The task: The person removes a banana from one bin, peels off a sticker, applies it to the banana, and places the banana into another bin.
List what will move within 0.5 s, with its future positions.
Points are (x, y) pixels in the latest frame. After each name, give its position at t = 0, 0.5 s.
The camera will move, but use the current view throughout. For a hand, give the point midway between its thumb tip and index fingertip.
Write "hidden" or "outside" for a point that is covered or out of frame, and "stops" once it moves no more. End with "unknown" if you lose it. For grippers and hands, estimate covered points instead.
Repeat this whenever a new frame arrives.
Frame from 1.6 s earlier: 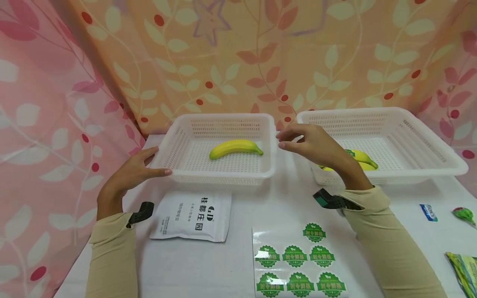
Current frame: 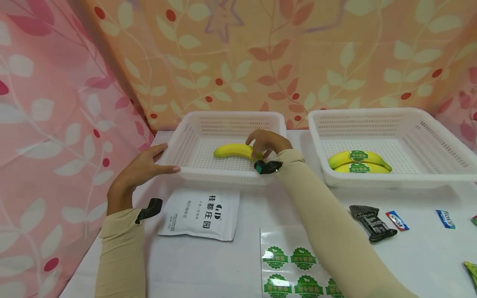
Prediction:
yellow banana: (238, 150) (236, 137)
right hand: (248, 152) (246, 140)

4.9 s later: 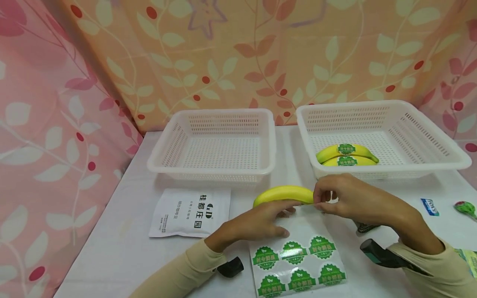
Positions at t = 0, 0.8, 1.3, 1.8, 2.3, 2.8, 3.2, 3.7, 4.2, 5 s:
yellow banana: (288, 194) (288, 194) (287, 195) (289, 197) (289, 197) (288, 194) (289, 195) (313, 201) (369, 181) (374, 145)
round green sticker: (319, 205) (292, 204) (287, 200) (288, 194) (287, 194) (286, 194) (286, 195) (316, 198) (372, 178) (376, 143)
left hand: (295, 220) (288, 195) (287, 197) (288, 196) (290, 192) (286, 198) (286, 198) (297, 188) (318, 180) (320, 157)
right hand: (315, 211) (295, 200) (293, 199) (294, 192) (293, 190) (287, 197) (287, 198) (321, 203) (377, 183) (384, 149)

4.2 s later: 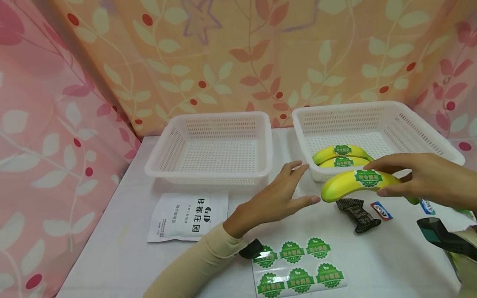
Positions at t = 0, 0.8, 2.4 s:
yellow banana: (365, 180) (369, 146) hidden
round green sticker: (368, 178) (371, 143) hidden
left hand: (315, 181) (317, 158) unknown
right hand: (373, 182) (379, 149) unknown

